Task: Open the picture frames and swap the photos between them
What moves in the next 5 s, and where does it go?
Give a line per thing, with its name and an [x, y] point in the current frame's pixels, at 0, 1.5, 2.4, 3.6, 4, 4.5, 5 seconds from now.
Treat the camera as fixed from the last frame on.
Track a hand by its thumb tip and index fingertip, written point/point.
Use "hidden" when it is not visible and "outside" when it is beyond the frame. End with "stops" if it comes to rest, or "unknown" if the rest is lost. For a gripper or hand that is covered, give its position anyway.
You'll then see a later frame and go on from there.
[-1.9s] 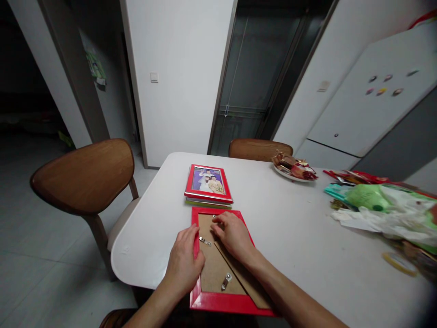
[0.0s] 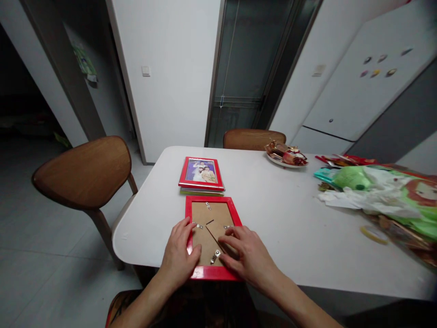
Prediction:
red picture frame with red-dress couple photo: [214, 237] [229, 226] [284, 222] [285, 216] [291, 218] stops
red picture frame with purple wedding photo: [201, 173] [201, 173] [201, 173] [201, 173] [203, 173] [223, 219] [220, 240]
purple wedding photo with cream paper backing: [201, 171] [201, 171] [201, 171] [201, 171] [203, 173] [224, 217] [220, 238]
left hand: [194, 244]/[196, 225] [222, 270]/[223, 247] [262, 240]/[258, 228] [238, 200]/[233, 183] [192, 191]/[193, 183] [203, 257]/[203, 228] [196, 285]/[199, 253]
right hand: [223, 255]/[219, 245] [243, 228]/[229, 221] [304, 212]/[297, 201] [287, 198]/[284, 191] [220, 181]/[222, 181] [252, 240]/[241, 228] [249, 264]/[241, 251]

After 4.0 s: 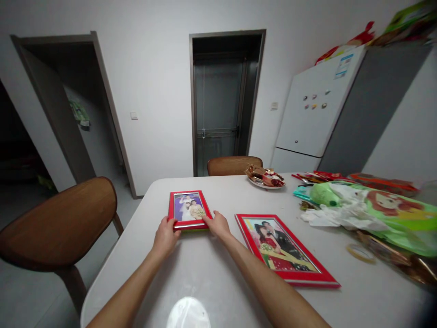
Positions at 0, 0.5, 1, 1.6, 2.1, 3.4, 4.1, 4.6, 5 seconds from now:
red picture frame with purple wedding photo: [188, 209] [207, 264] [207, 292] [214, 284] [182, 281] [189, 282] [191, 285] stops
brown backing board of red frame: hidden hidden hidden hidden [169, 288] [178, 285] [181, 288] [182, 290] [179, 291]
purple wedding photo with cream paper backing: [188, 208] [208, 261] [207, 288] [213, 279] hidden hidden hidden hidden hidden
left hand: [177, 231]/[177, 221] [187, 321]/[186, 278] outside/[184, 314] outside/[206, 306] outside/[155, 283] outside/[178, 287] outside/[176, 286] outside/[176, 290] outside/[175, 287]
right hand: [204, 216]/[207, 215] [235, 289]/[225, 273] [238, 322]/[231, 303] [243, 322]/[227, 281] outside/[181, 313] [197, 318]/[187, 318] [171, 271]/[175, 275] [187, 247]/[186, 244] [191, 289]/[193, 273]

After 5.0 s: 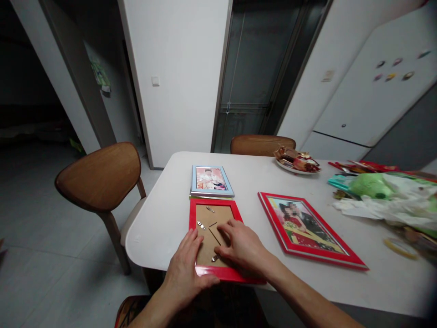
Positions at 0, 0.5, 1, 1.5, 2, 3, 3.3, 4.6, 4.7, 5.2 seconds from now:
brown backing board of red frame: [218, 238] [223, 232] [170, 234] [161, 236] [161, 236] [161, 236] [161, 236] [161, 236] [161, 236] [166, 237]
purple wedding photo with cream paper backing: hidden hidden [223, 237] [227, 234] [211, 214] [190, 233] [189, 220] [228, 234] stops
left hand: [215, 280]/[203, 239] [208, 242]/[198, 219] [152, 231]/[150, 222] [212, 260]/[212, 232] [211, 245]/[217, 216] [191, 263]/[194, 235] [186, 249]/[198, 223] [214, 270]/[216, 250] [215, 271]/[217, 251] [150, 265]/[154, 242]
right hand: [218, 242]/[219, 231] [225, 234]/[220, 222] [245, 234]/[243, 219] [247, 228]/[245, 211] [243, 227]/[246, 210] [211, 232]/[211, 212] [203, 218]/[211, 193] [238, 218]/[234, 214] [236, 219]/[238, 219] [198, 243]/[196, 231]

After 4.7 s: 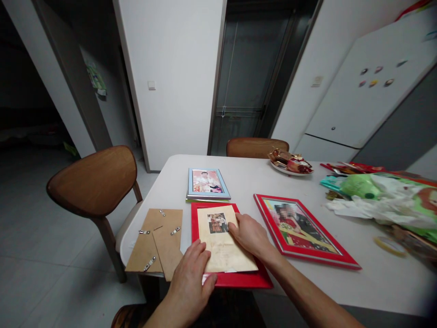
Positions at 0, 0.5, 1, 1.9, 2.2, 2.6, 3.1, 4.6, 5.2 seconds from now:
brown backing board of red frame: [158, 241] [162, 241] [164, 235] [222, 236] [220, 237] [219, 235] stops
left hand: [212, 275]/[213, 254] [145, 271]/[149, 247] [155, 267]/[149, 247] [219, 284]/[213, 260] [212, 288]/[209, 273] [216, 290]/[211, 274] [212, 289]/[209, 275] [209, 286]/[207, 274] [209, 286]/[207, 272]
right hand: [232, 221]/[234, 221] [194, 247]/[193, 235] [180, 265]/[173, 237] [242, 266]/[233, 249] [241, 259]/[234, 246] [229, 244]/[229, 226] [229, 253]/[222, 236] [232, 259]/[220, 257] [216, 247]/[207, 242]

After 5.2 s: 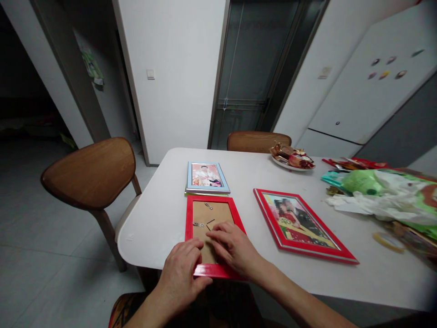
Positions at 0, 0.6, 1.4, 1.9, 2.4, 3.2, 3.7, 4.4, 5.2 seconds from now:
red picture frame with purple wedding photo: [215, 235] [216, 236] [217, 237] [218, 236] [266, 219] [299, 216] [307, 218] [303, 221] [303, 221]
light blue picture frame: [207, 177] [207, 177] [207, 177] [207, 177] [207, 177] [207, 177] [207, 175] [217, 198] [212, 238]
brown backing board of red frame: [214, 233] [215, 234] [216, 235] [219, 236] [268, 214] hidden hidden hidden hidden
left hand: [205, 279]/[204, 266] [206, 280]/[204, 265] [203, 278]/[202, 267] [210, 279]/[218, 261] [262, 251]/[244, 219] [297, 240]/[290, 224] [224, 200]/[225, 186] [222, 210]/[217, 197] [190, 234]/[180, 213]
right hand: [213, 241]/[204, 236] [199, 222]/[199, 230] [207, 202]/[211, 204] [238, 200]/[235, 198] [250, 229]/[245, 229] [326, 216]/[320, 209] [281, 203]/[273, 196] [240, 204]/[239, 187] [205, 270]/[196, 248]

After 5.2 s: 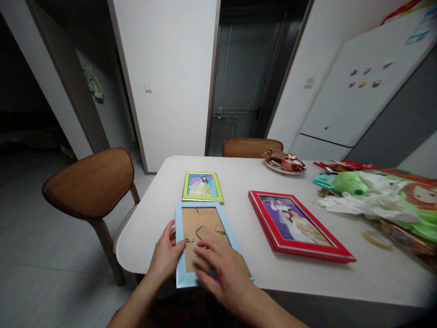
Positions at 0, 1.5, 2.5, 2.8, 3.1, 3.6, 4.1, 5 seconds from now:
light blue picture frame: [208, 242] [209, 242] [210, 244] [209, 242] [209, 242] [212, 242] [209, 249] [209, 252]
left hand: [186, 239]/[177, 219] [184, 249]/[183, 225] [183, 249]/[182, 225] [184, 249]/[182, 225] [183, 249]/[182, 226] [187, 247]/[183, 227] [180, 233]/[182, 236] [193, 236]/[189, 238]
right hand: [201, 273]/[192, 251] [190, 238]/[190, 240] [203, 218]/[199, 210] [216, 270]/[206, 264] [209, 262]/[207, 260] [215, 246]/[208, 230] [215, 232]/[212, 226] [228, 233]/[222, 218]

